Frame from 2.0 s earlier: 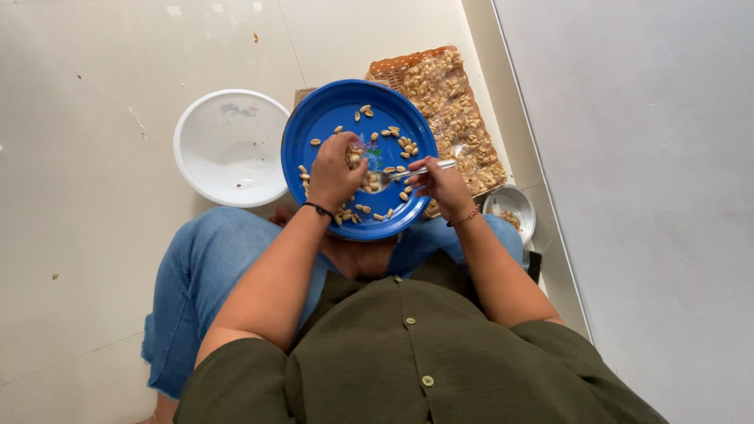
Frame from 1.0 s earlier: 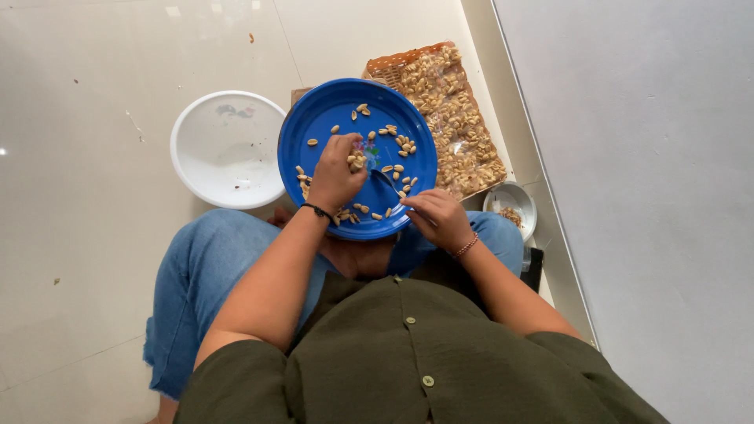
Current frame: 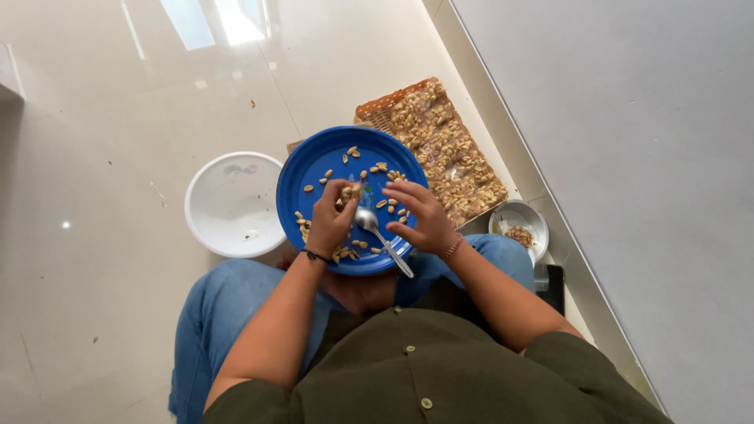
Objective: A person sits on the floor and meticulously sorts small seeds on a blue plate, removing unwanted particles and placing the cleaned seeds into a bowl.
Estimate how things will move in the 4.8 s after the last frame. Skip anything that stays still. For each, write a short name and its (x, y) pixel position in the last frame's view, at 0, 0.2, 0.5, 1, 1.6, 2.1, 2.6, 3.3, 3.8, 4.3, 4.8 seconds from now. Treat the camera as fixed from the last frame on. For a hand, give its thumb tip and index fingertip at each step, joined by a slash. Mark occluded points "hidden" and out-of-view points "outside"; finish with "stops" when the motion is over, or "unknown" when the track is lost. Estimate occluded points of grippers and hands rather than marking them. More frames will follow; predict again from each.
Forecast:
small clear plastic peanut pouch: (349, 194) (353, 198) (362, 194) (366, 197) (353, 204) (352, 207) (353, 212) (346, 215) (344, 211) (355, 210) (444, 109)
left hand: (355, 197)/(353, 186) (359, 199)/(360, 188) (359, 200)/(357, 181) (368, 203)/(364, 193) (362, 205)/(360, 199) (365, 212)/(360, 200) (362, 216)/(360, 205) (358, 215)/(355, 204) (351, 214)/(350, 202) (369, 220)/(361, 184) (298, 180)/(281, 165)
right hand: (384, 232)/(384, 192) (369, 216)/(369, 177) (373, 211)/(370, 188) (365, 209)/(369, 199) (364, 203)/(364, 195) (365, 204)/(365, 196) (370, 207)/(367, 202) (364, 216)/(361, 207) (365, 205)/(368, 194) (371, 205)/(377, 210) (442, 112)/(445, 115)

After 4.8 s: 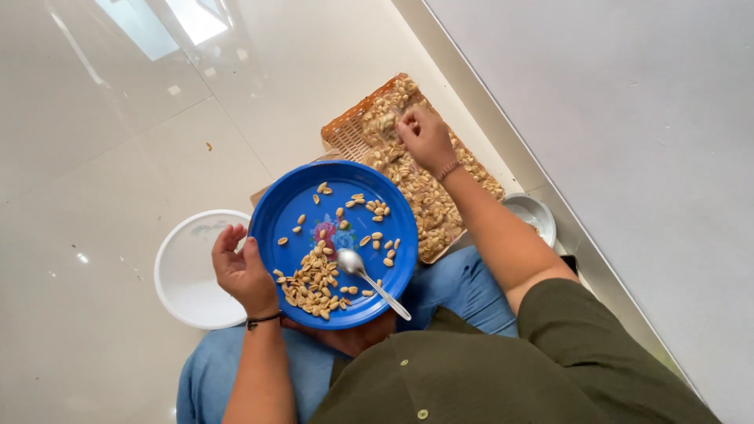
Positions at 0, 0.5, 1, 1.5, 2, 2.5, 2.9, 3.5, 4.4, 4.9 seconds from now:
white plastic bowl: (212, 269) (212, 269) (212, 269) (222, 244) (207, 243) (223, 253) stops
small clear plastic peanut pouch: (401, 121) (362, 111) hidden hidden hidden hidden hidden hidden hidden hidden
small clear plastic peanut pouch: hidden hidden hidden hidden hidden hidden hidden hidden (315, 234) (357, 242)
left hand: (252, 236)/(230, 225) (245, 227)/(235, 215) (194, 236)/(185, 226) (186, 279)/(176, 278) (168, 281)/(156, 278) (195, 256)/(173, 250) (253, 257)/(254, 253) (253, 266)/(254, 269) (307, 239)/(298, 222) (354, 252)/(351, 238)
right hand: (399, 124)/(403, 127) (368, 107)/(371, 113) (389, 151)/(392, 144) (431, 191)/(431, 191) (438, 189)/(439, 189) (434, 192)/(434, 192) (432, 196)/(433, 197) (432, 196)/(432, 198) (360, 241)/(346, 229) (369, 245)/(360, 245)

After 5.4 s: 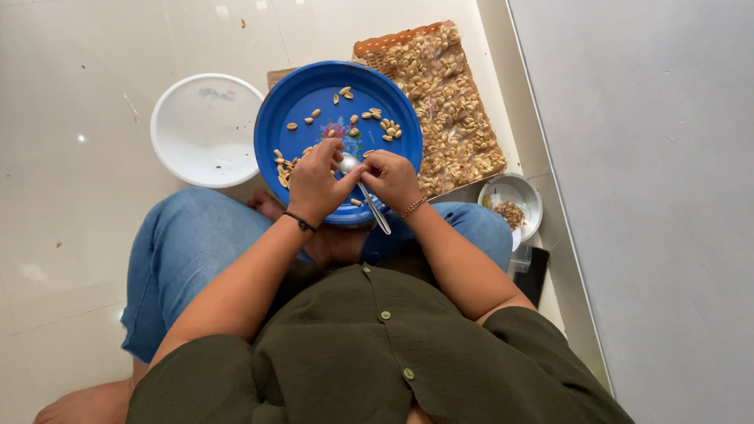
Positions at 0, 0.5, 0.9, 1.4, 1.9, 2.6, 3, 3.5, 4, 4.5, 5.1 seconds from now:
metal spoon: (366, 197) (366, 197) (366, 197) (366, 197) (366, 197) (366, 197) (366, 197) (366, 197) (366, 197) (367, 185) (383, 143)
small clear plastic peanut pouch: (350, 165) (355, 168) (354, 167) (352, 165) (349, 165) (345, 177) (354, 173) (357, 176) (357, 173) (323, 151) (281, 128)
left hand: (362, 168)/(341, 151) (364, 173)/(354, 165) (352, 168)/(354, 167) (344, 166)/(344, 166) (342, 161)/(340, 163) (350, 197)/(354, 168) (356, 197)/(356, 184) (353, 190)/(356, 165) (352, 188)/(354, 173) (338, 160)/(326, 144) (297, 127)/(281, 117)
right hand: (358, 169)/(365, 177) (359, 170)/(370, 183) (353, 177)/(363, 188) (363, 168)/(359, 168) (359, 170)/(350, 163) (356, 184)/(354, 185) (362, 177)/(357, 182) (354, 181)/(353, 175) (351, 183)/(349, 171) (364, 187)/(375, 181) (393, 150)/(386, 144)

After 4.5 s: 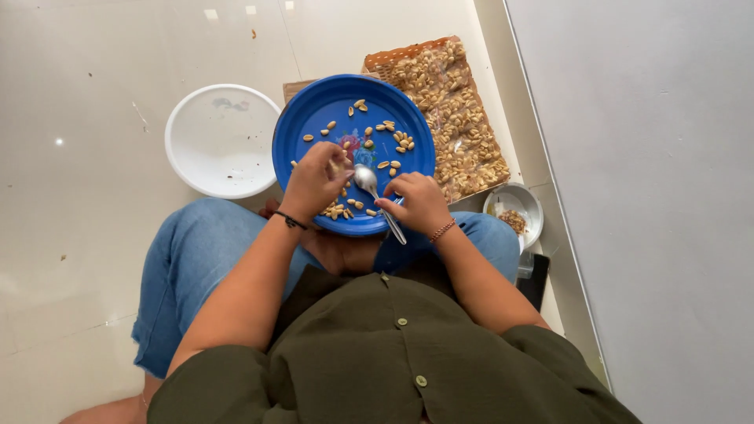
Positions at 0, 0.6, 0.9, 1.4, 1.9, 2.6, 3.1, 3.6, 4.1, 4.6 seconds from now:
metal spoon: (378, 200) (359, 152) (349, 143) (313, 188) (357, 170) (313, 159) (319, 143) (393, 152) (380, 195) (351, 182)
small clear plastic peanut pouch: (338, 168) (297, 146) (300, 145) (320, 155) (330, 157) (348, 168) (341, 166) (311, 151) (311, 154) (319, 153)
left hand: (352, 177)/(342, 162) (313, 144)/(298, 136) (313, 142)/(298, 136) (330, 146)/(318, 148) (337, 154)/(325, 150) (347, 170)/(347, 161) (351, 169)/(343, 160) (325, 146)/(311, 143) (325, 146)/(311, 146) (335, 147)/(322, 146)
right hand: (377, 203)/(387, 197) (406, 168)/(399, 161) (400, 163)/(390, 153) (362, 199)/(350, 192) (414, 185)/(401, 174) (396, 173)/(381, 157) (404, 150)/(394, 150) (447, 165)/(431, 163) (431, 174)/(422, 183) (407, 171)/(393, 177)

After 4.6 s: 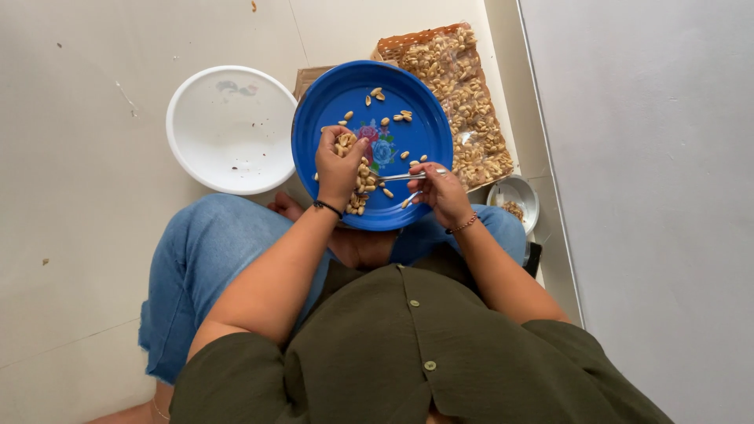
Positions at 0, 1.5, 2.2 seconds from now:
metal spoon: (401, 178) (415, 165) (437, 156)
small clear plastic peanut pouch: (346, 144) (368, 156) (373, 154)
left hand: (364, 137)/(350, 136) (383, 161)/(371, 145) (391, 158)/(375, 150)
right hand: (429, 164)/(414, 168) (445, 165)/(427, 167) (472, 159)/(453, 160)

